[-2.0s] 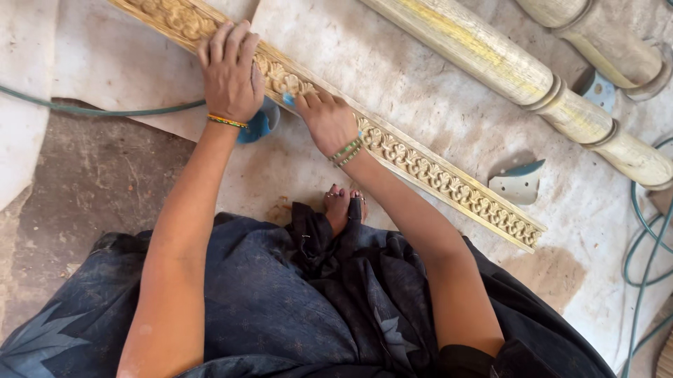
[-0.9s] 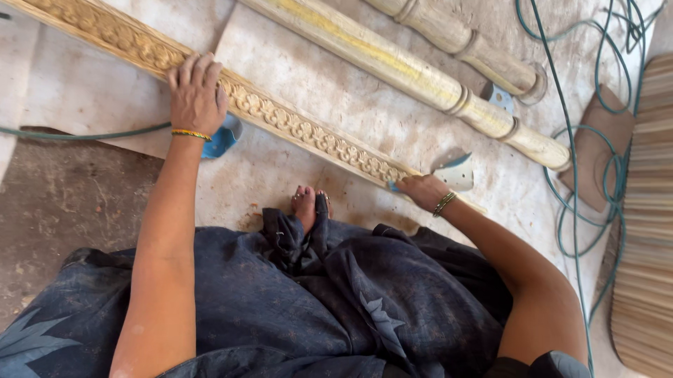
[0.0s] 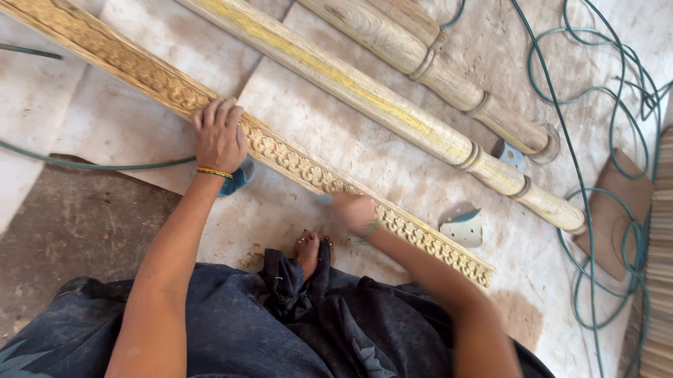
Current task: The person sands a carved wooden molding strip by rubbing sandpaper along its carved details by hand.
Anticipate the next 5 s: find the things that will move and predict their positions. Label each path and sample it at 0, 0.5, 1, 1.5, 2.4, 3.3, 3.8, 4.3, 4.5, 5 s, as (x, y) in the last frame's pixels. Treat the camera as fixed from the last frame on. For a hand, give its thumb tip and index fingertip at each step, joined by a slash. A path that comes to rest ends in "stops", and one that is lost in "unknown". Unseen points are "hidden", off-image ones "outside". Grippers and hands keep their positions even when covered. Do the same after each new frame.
folded blue sandpaper: (326, 200) (299, 161) (298, 178) (415, 238) (431, 228) (369, 207) (358, 198) (360, 204) stops
carved wooden molding strip: (253, 139) (256, 137) (258, 140) (268, 145) (288, 209) (301, 176) (284, 159) (301, 169) (303, 167) (292, 162)
left hand: (240, 131)/(240, 109) (243, 132)/(241, 110) (241, 133)/(240, 109) (248, 129)/(248, 110) (420, 245)/(421, 223) (352, 216)/(381, 197) (345, 212)/(360, 200) (345, 218)/(362, 207) (344, 218)/(367, 209) (354, 216)/(366, 205)
right hand: (331, 208)/(324, 198) (305, 169)/(310, 166) (310, 180)/(311, 176) (426, 241)/(422, 238) (438, 236)/(437, 226) outside outside outside outside (476, 269)/(485, 259)

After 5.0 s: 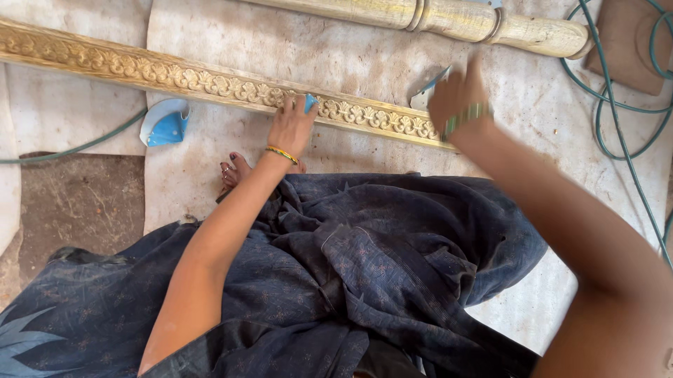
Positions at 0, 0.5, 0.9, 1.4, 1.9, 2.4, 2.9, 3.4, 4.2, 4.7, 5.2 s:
folded blue sandpaper: (309, 103) (298, 91) (302, 97) (299, 93) (302, 99) (298, 94) (298, 102) (312, 101) (316, 111) (315, 100) (328, 120)
left hand: (304, 119)/(315, 104) (299, 110)/(304, 95) (302, 108)/(306, 91) (301, 110)/(303, 93) (303, 115)/(306, 95) (299, 112)/(301, 95) (301, 119)/(302, 99) (301, 120)/(311, 95) (311, 122)/(317, 104) (307, 116)/(316, 99) (319, 127)/(328, 112)
right hand: (446, 120)/(455, 106) (329, 128)/(337, 83) (335, 127)/(339, 88) (334, 128)/(340, 91) (333, 127)/(338, 87) (333, 128)/(340, 90) (336, 124)/(340, 88) (335, 127)/(342, 89) (335, 131)/(340, 94) (340, 138)/(347, 95) (348, 138)/(358, 102)

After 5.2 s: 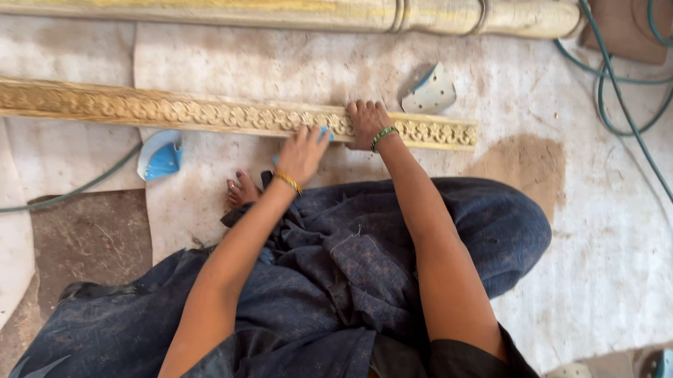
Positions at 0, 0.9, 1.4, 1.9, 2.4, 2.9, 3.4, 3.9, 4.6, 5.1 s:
folded blue sandpaper: (324, 133) (321, 131) (316, 118) (321, 141) (311, 120) (327, 141) (312, 121) (327, 139) (323, 141) (315, 133)
carved wooden molding strip: (193, 112) (197, 114) (194, 114) (200, 119) (197, 116) (205, 120) (197, 120) (201, 120) (200, 120) (198, 115)
left hand: (315, 142)/(324, 125) (315, 143)/(323, 124) (311, 131)/(318, 111) (314, 149)/(320, 130) (312, 133)/(314, 119) (317, 145)/(320, 127) (305, 135)/(311, 121) (318, 149)/(322, 129) (312, 151)/(314, 134) (306, 146)/(311, 132)

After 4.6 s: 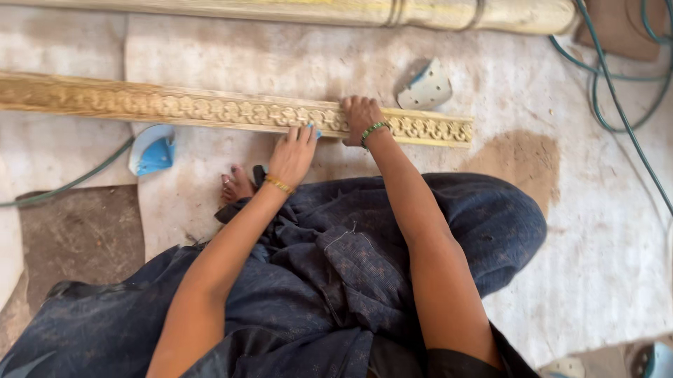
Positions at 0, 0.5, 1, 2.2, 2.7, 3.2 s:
folded blue sandpaper: (314, 132) (307, 124) (294, 124) (294, 113) (322, 90) (315, 104)
carved wooden molding strip: (187, 107) (186, 101) (186, 105) (199, 99) (213, 82) (153, 97)
left hand: (303, 142)/(306, 125) (297, 137)/(303, 123) (289, 131)/(282, 124) (297, 124)/(293, 116) (323, 100)/(321, 91) (320, 114)/(318, 93)
right hand: (346, 142)/(350, 103) (344, 141)/(351, 102) (347, 144)/(353, 105) (331, 133)/(340, 86) (350, 124)/(357, 93) (315, 118)/(300, 83)

